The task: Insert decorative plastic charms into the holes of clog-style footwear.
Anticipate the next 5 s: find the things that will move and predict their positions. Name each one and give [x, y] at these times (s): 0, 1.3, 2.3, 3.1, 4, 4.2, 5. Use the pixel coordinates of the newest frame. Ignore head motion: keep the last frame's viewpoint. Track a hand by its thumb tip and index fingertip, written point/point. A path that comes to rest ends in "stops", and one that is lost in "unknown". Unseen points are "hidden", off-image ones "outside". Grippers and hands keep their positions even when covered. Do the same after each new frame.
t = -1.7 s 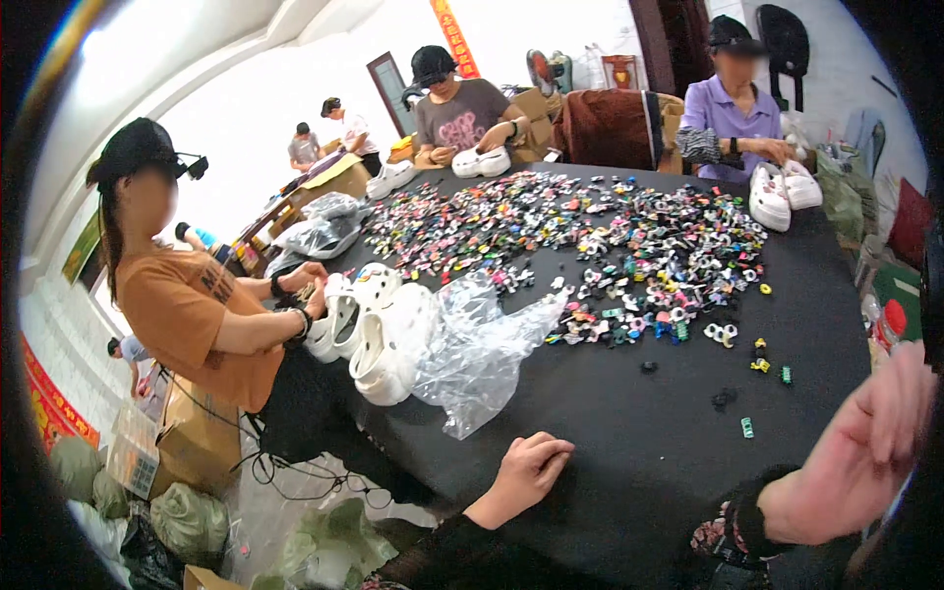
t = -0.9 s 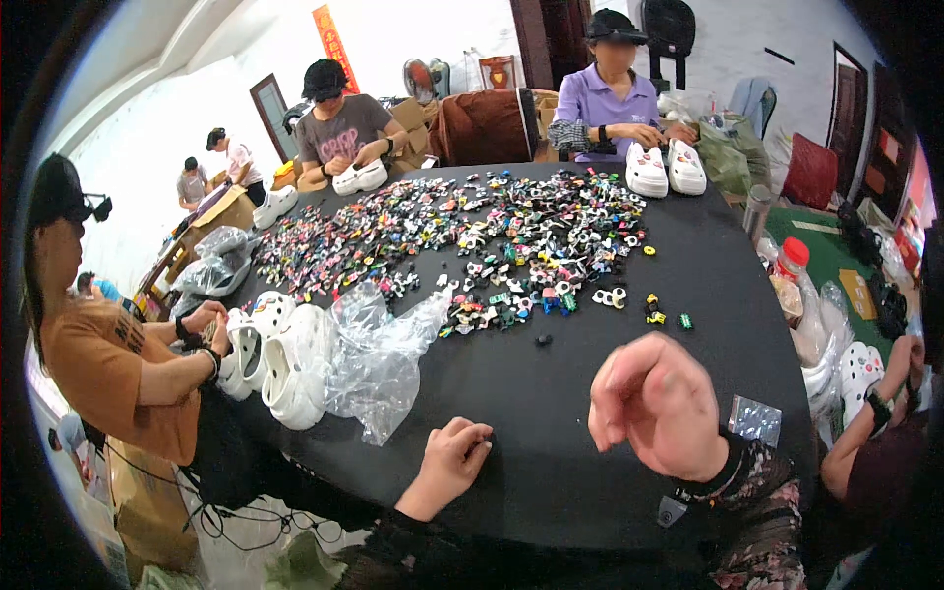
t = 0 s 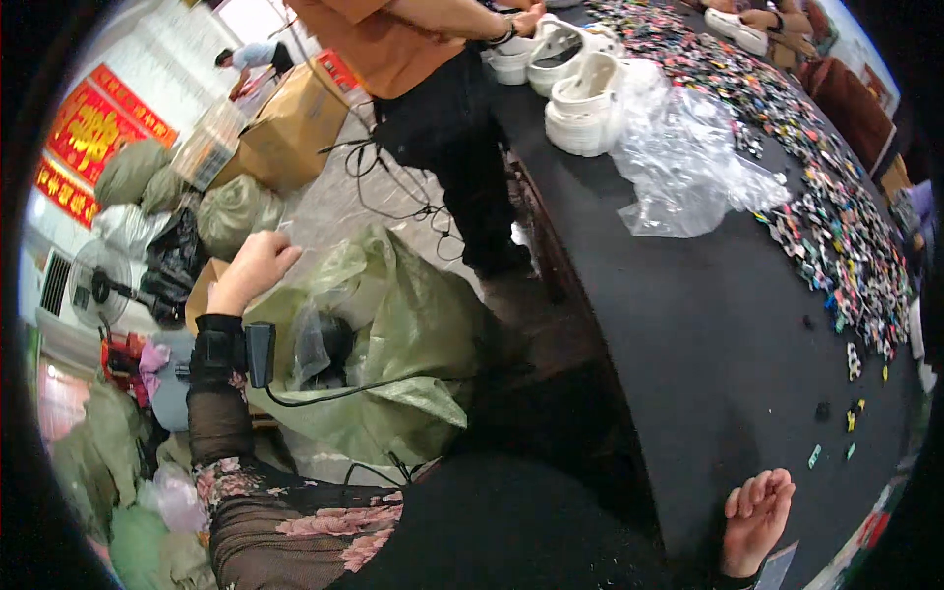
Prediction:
clear plastic slipper bag: hidden hidden hidden [334, 231] [829, 147] [870, 313] [768, 316]
left hand: [298, 250]/[288, 254] [350, 285]/[342, 283] [337, 285]/[333, 285] [260, 225]/[251, 223] outside [837, 243]/[858, 227] [705, 184]/[699, 167]
right hand: [795, 478]/[774, 480] [775, 486]/[759, 480] [766, 486]/[756, 479] unknown

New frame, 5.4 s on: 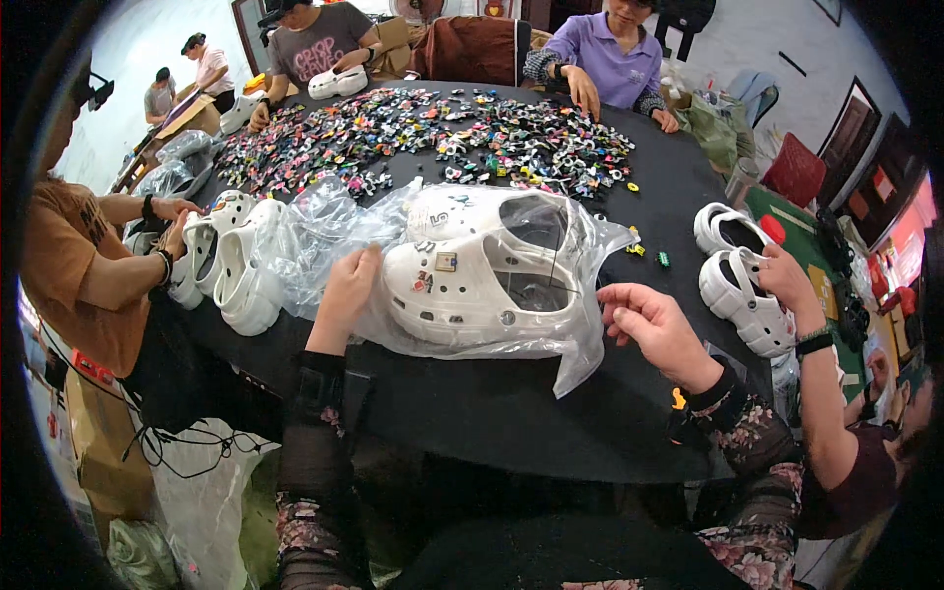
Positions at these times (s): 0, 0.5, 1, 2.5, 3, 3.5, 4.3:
clear plastic slipper bag: [479, 280] [498, 273] [494, 281] [503, 314] [542, 329] [512, 322] [447, 308]
white clog with number, letter and blue charms: [487, 221] [500, 221] [486, 224] [575, 267] [581, 281] [589, 291] [604, 281]
white clog with love and square charms: [479, 292] [485, 293] [468, 299] [565, 378] [585, 414] [572, 420] [588, 368]
left hand: [375, 250]/[381, 262] [388, 235]/[398, 248] [382, 246]/[392, 261] [381, 238]/[378, 263] [434, 220]/[441, 227] [402, 210]/[400, 229] [422, 216]/[400, 159]
right hand: [617, 316]/[598, 300] [603, 323]/[591, 318] [554, 294]/[545, 263] [667, 347]/[666, 335] [683, 365]/[679, 351] [690, 369]/[686, 354] [649, 343]/[660, 336]

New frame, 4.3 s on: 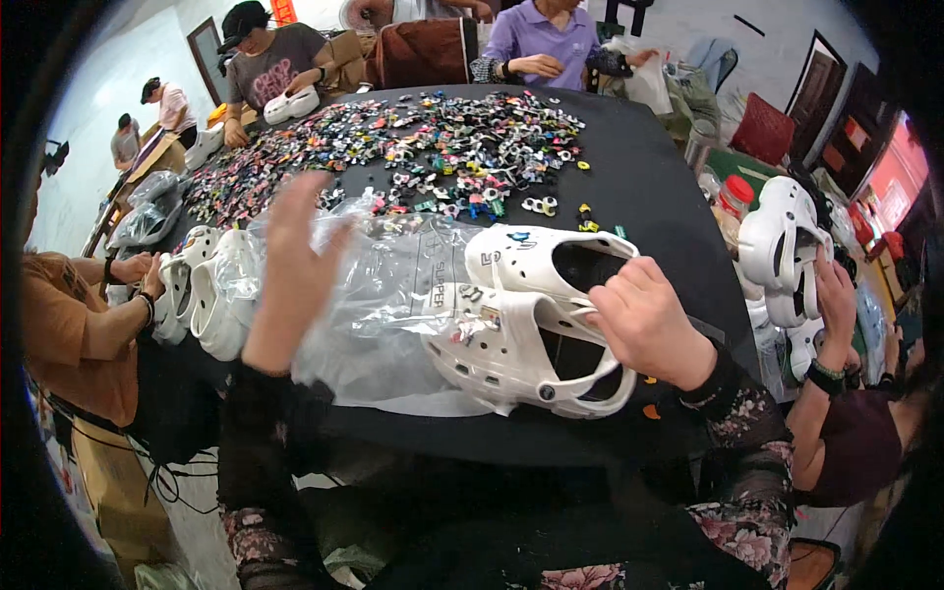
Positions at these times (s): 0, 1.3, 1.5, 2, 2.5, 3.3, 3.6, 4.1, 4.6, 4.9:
clear plastic slipper bag: [386, 313] [593, 144] [605, 155] [779, 202] [749, 227] [766, 269] stops
white clog with number, letter and blue charms: [549, 263] [590, 274] [590, 274] [590, 274] [590, 274] [567, 305] [529, 330] [512, 326] [524, 329] [527, 330]
white clog with love and square charms: [525, 354] [548, 323] [548, 323] [522, 319] [524, 325] [410, 332] [361, 328] [347, 309] [354, 312] [354, 312]
left hand: [350, 226]/[320, 175] [536, 171]/[561, 148] [649, 283]/[681, 230] [613, 425]/[619, 360] [595, 412]/[596, 390] [406, 422]/[395, 414] [335, 400]/[331, 394] [372, 398]/[385, 374] [504, 312]/[515, 323] [516, 277]/[534, 281]
right hand: [600, 320]/[610, 310] [662, 257]/[672, 181] [705, 246]/[699, 221] [806, 234]/[811, 225] [740, 265]/[740, 258] [614, 310]/[596, 261] [576, 355]/[566, 288] [542, 364]/[546, 300] [599, 259]/[587, 248] [559, 255]/[549, 243]

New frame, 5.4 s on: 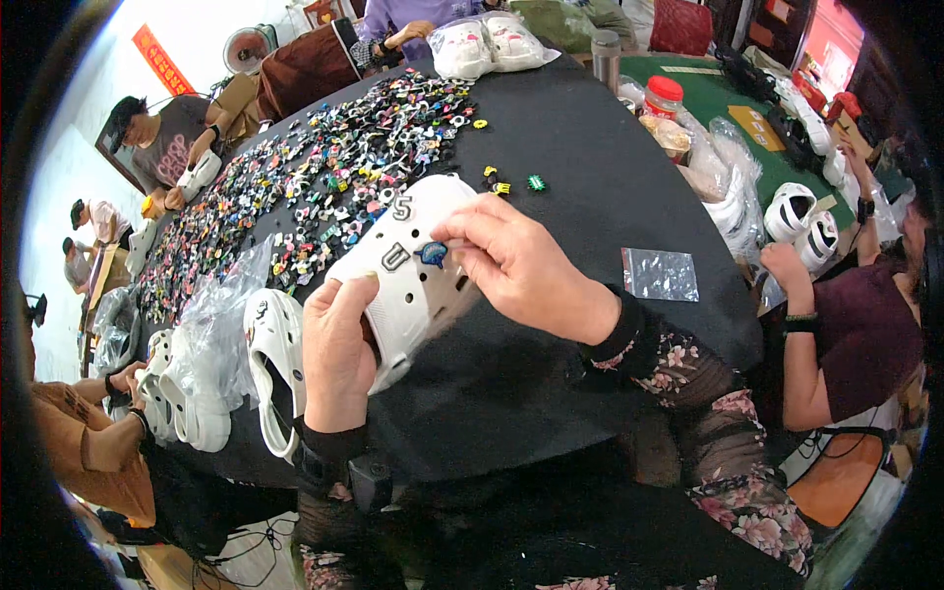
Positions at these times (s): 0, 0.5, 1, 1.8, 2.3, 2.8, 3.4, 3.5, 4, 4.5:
white clog with number, letter and blue charms: [410, 277] [428, 283] [432, 288] [443, 292] [447, 290] [420, 295] [423, 291] [424, 290] [442, 300] [443, 302]
letter U charm: [395, 257] [395, 257] [455, 273] [467, 295] [476, 310] [466, 306] [474, 274] [480, 262] [495, 243] hidden
number 5 charm: [401, 208] [401, 208] [401, 208] [401, 208] [401, 208] [401, 208] [401, 208] [401, 208] [481, 238] [485, 250]
blue charm: [432, 254] [463, 257] hidden hidden hidden hidden hidden hidden [502, 288] [502, 288]
left hand: [369, 275]/[382, 258] [408, 273]/[419, 258] [430, 292]/[440, 278] [451, 319]/[453, 298] [457, 321]/[459, 303] [458, 314]/[464, 302] [429, 294]/[441, 307] [430, 296]/[443, 311] [446, 308]/[453, 303] [454, 318]/[456, 308]
right hand: [463, 250]/[440, 235] [486, 249]/[468, 235] [480, 268]/[465, 248] [479, 307]/[470, 281] [484, 307]/[475, 289] [484, 310]/[478, 294] [477, 281]/[490, 261] [480, 274]/[496, 255] [494, 246]/[484, 220] [503, 255]/[495, 240]

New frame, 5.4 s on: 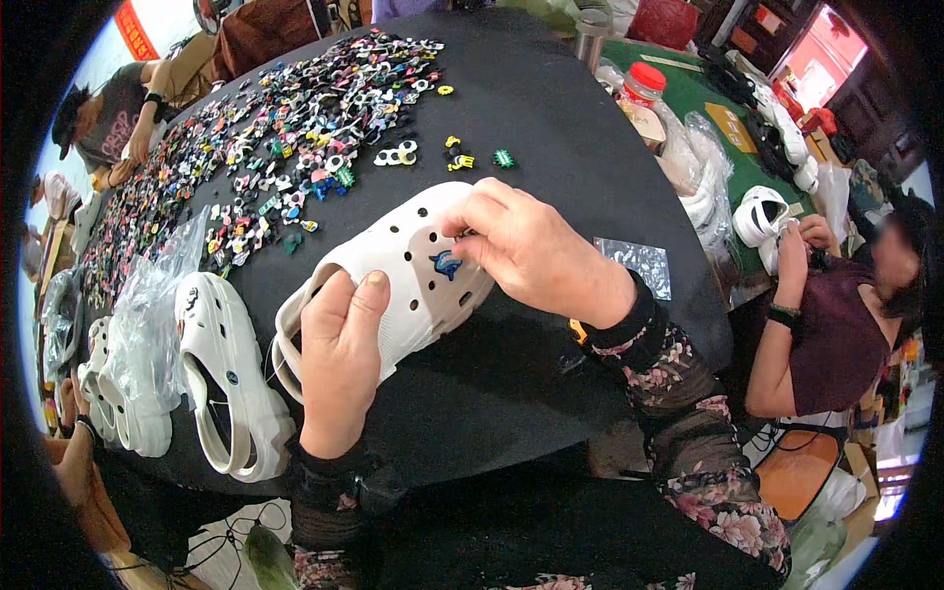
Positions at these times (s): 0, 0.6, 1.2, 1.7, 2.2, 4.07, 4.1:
white clog with number, letter and blue charms: [391, 288] [396, 269] [393, 276] [391, 281] [385, 285] [375, 275] [374, 277]
number 5 charm: [463, 233] [493, 276] hidden hidden hidden [488, 280] [488, 280]
blue charm: [445, 264] [445, 264] [442, 260] [440, 257] [444, 270] [480, 238] [483, 238]
left hand: [377, 270]/[374, 311] [349, 251]/[356, 274] [363, 266]/[369, 290] [380, 260]/[374, 304] [375, 267]/[376, 290] [356, 245]/[360, 271] [358, 245]/[361, 274]
right hand: [466, 246]/[457, 228] [508, 286]/[493, 277] [440, 270]/[431, 242] [451, 258]/[442, 237] [447, 261]/[435, 249] [490, 226]/[482, 218] [491, 227]/[483, 218]

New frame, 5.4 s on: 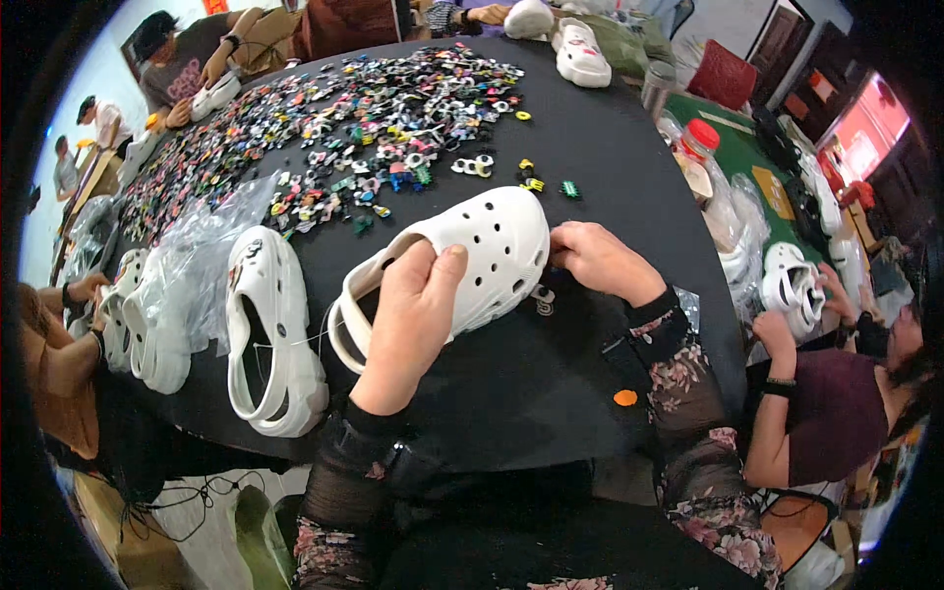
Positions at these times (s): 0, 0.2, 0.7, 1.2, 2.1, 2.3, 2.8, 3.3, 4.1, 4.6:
white clog with number, letter and blue charms: [450, 273] [459, 274] [431, 274] [394, 313] stops
white clog with love and square charms: [273, 330] [273, 330] [273, 330] [282, 324] [284, 311] [285, 302] [296, 294] [305, 307] [292, 308] [294, 307]
black and white cartoon charm: hidden hidden hidden [227, 286] [227, 286] [227, 286] [227, 286] [332, 289] [322, 294] [321, 292]
left hand: [455, 247]/[455, 277] [459, 250]/[465, 270] [443, 273]/[430, 261] [260, 325]/[284, 315] [286, 330]/[273, 307] [294, 361]/[276, 320] [306, 414]/[292, 374] [322, 417]/[320, 386] [258, 415]/[262, 387] [236, 398]/[266, 369]
right hand: [558, 260]/[546, 250] [559, 262]/[550, 255] [566, 229]/[560, 228] [527, 249]/[521, 240] [421, 335]/[416, 320] [432, 313]/[427, 298] [375, 279]/[356, 251] [334, 330]/[304, 308] [331, 336]/[298, 319] [331, 334]/[297, 314]

